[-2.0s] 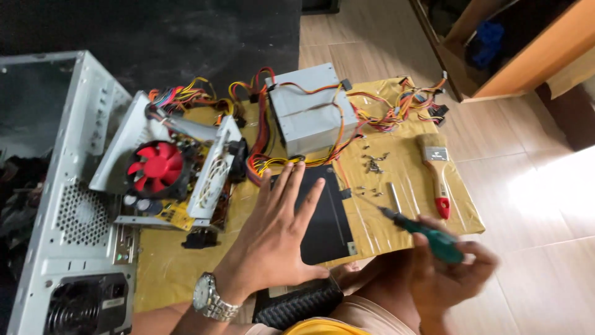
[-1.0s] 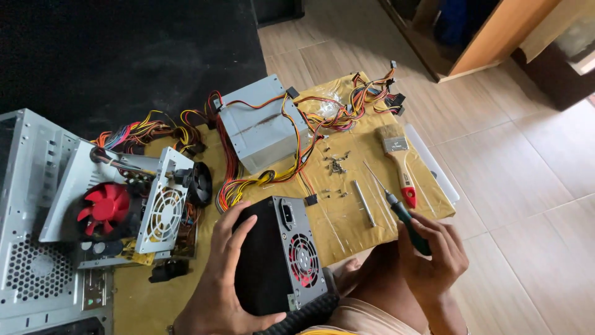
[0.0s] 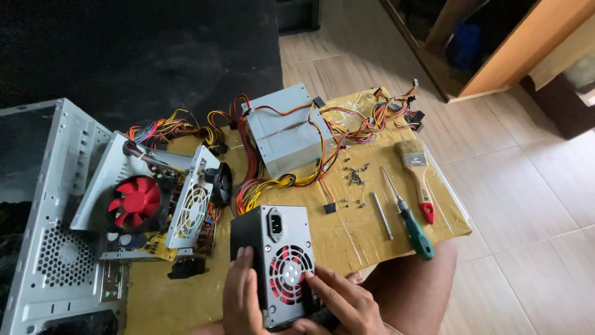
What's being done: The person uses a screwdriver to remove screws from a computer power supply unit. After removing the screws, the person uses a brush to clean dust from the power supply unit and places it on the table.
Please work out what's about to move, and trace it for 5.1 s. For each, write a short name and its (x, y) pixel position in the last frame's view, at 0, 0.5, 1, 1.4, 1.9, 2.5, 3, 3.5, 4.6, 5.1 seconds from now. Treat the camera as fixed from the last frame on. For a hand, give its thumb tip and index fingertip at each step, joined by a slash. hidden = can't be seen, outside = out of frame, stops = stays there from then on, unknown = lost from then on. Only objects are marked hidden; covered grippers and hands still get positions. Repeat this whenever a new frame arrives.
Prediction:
black power supply unit: (274, 264) (273, 266) (272, 261) (270, 248) (265, 249) (262, 250) (269, 250) (261, 267) (281, 252) (281, 245)
wooden paintbrush with red tip: (418, 179) (417, 178) (395, 256) (324, 315) (365, 221) (379, 228) (364, 239) (345, 253) (305, 281) (340, 262)
left hand: (300, 316)/(250, 269) (292, 323)/(247, 261) (290, 316)/(253, 253) (291, 320)/(254, 241) (270, 295)/(259, 244) (266, 290)/(253, 243) (259, 283)/(262, 252) (267, 313)/(250, 259) (287, 290)/(266, 256) (263, 290)/(251, 265)
right hand: (300, 322)/(312, 274) (414, 205)/(425, 204) (437, 258)/(446, 250) (282, 326)/(293, 290) (321, 270)/(321, 225) (344, 206)/(347, 197) (300, 292)/(297, 283) (313, 230)/(313, 218) (313, 256)/(311, 238) (319, 258)/(317, 238)

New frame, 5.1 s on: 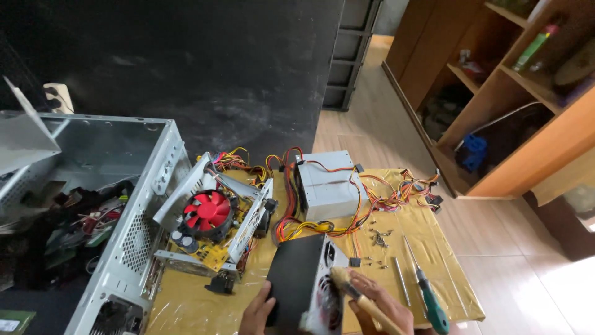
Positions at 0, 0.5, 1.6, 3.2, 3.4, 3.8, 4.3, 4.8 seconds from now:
black power supply unit: (305, 284) (319, 274) (306, 280) (272, 284) (271, 286) (275, 296) (280, 287) (303, 270)
wooden paintbrush with red tip: (367, 305) (333, 325) (404, 331) (351, 319) outside (358, 305) (359, 295) (379, 300)
left hand: (280, 324)/(273, 297) (318, 310)/(289, 272) (313, 318)/(271, 268) (290, 328)/(232, 293) (284, 326)/(230, 299) (275, 330)/(244, 310) (298, 307)/(254, 300) (323, 274)/(279, 225)
right hand: (350, 297)/(350, 278) (342, 323)/(337, 313) (399, 310)/(398, 306) (331, 313)/(319, 303) (319, 316)/(314, 319) (330, 292)/(322, 284) (327, 290)/(319, 282) (343, 287)/(336, 278)

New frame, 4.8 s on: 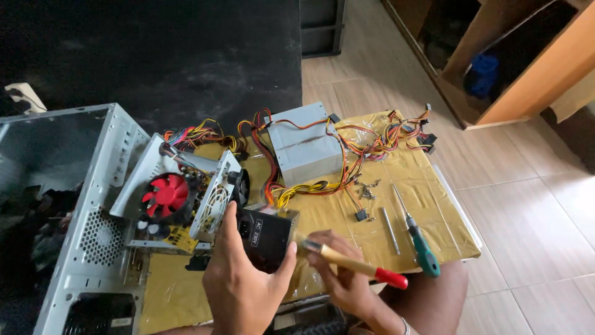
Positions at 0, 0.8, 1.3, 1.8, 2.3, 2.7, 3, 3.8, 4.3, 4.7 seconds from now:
black power supply unit: (264, 244) (259, 265) (278, 270) (276, 275) (276, 272) (272, 276) (290, 271) (279, 251) stops
wooden paintbrush with red tip: (349, 262) (339, 234) (335, 224) (349, 265) (346, 292) (366, 219) (378, 217) (304, 308) (302, 257) (289, 201)
left hand: (288, 244)/(230, 203) (260, 301)/(233, 272) (262, 294)/(263, 268) (244, 286)/(251, 258) (259, 286)/(248, 261) (285, 308)/(246, 269) (302, 314)/(285, 261) (279, 286)/(237, 249) (305, 295)/(233, 249) (306, 287)/(223, 253)
right hand: (310, 255)/(303, 246) (296, 250)/(298, 233) (296, 249)/(292, 232) (305, 274)/(306, 258) (307, 291)/(298, 281) (324, 232)/(316, 231) (356, 220)/(347, 218) (296, 292)/(297, 276) (277, 273)/(276, 255) (280, 204)/(286, 197)

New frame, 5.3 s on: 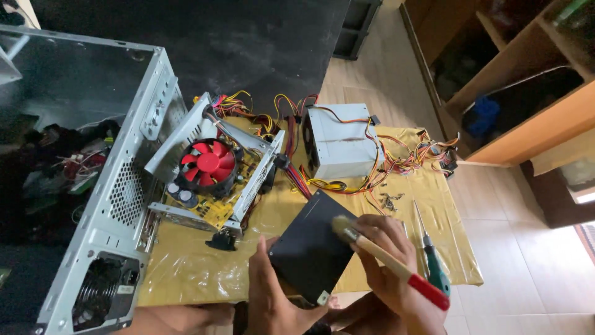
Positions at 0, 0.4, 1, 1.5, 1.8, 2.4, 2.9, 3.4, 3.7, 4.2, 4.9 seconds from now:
black power supply unit: (313, 248) (314, 244) (316, 243) (309, 240) (307, 240) (306, 241) (309, 236) (322, 246) (315, 248) (315, 243) (323, 236)
wooden paintbrush with red tip: (386, 259) (354, 311) (361, 303) (401, 274) (392, 273) (388, 272) (348, 300) (409, 286) (408, 270) (398, 296) (411, 225)
left hand: (340, 294)/(259, 237) (329, 293)/(285, 228) (323, 303)/(278, 225) (307, 277)/(271, 225) (304, 273)/(269, 224) (299, 267)/(266, 224) (307, 276)/(267, 226) (338, 287)/(275, 234) (331, 293)/(259, 235) (327, 295)/(282, 225) (356, 299)/(355, 272)
right hand: (343, 250)/(342, 238) (349, 291)/(344, 275) (353, 275)/(352, 266) (370, 272)/(355, 256) (357, 277)/(346, 252) (362, 264)/(345, 251) (343, 284)/(330, 256) (369, 270)/(362, 259) (369, 266)/(366, 248) (353, 281)/(348, 267) (375, 237)/(367, 232)

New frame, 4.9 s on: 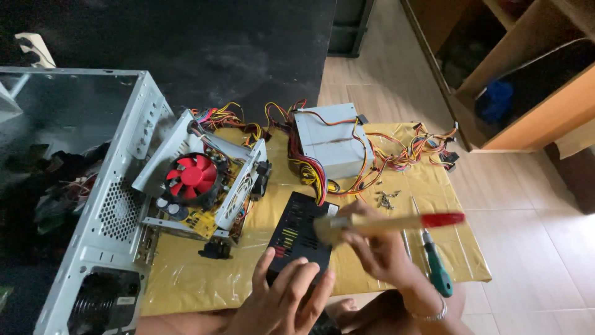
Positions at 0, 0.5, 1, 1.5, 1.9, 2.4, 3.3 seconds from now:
black power supply unit: (302, 239) (299, 247) (297, 246) (291, 250) (337, 203) (380, 38) (350, 118)
wooden paintbrush with red tip: (386, 224) (324, 262) (314, 263) (461, 270) (444, 289) (415, 282) (414, 283)
left hand: (337, 301)/(331, 274) (327, 308)/(333, 291) (331, 317)/(330, 292) (309, 307)/(312, 284) (332, 288)/(283, 140) (386, 104)/outside (363, 149)/(305, 112)
right hand: (349, 238)/(343, 234) (306, 265)/(298, 258) (301, 256)/(304, 256) (414, 258)/(410, 253) (406, 276)/(405, 278) (385, 276)/(385, 282) (385, 269)/(386, 266)

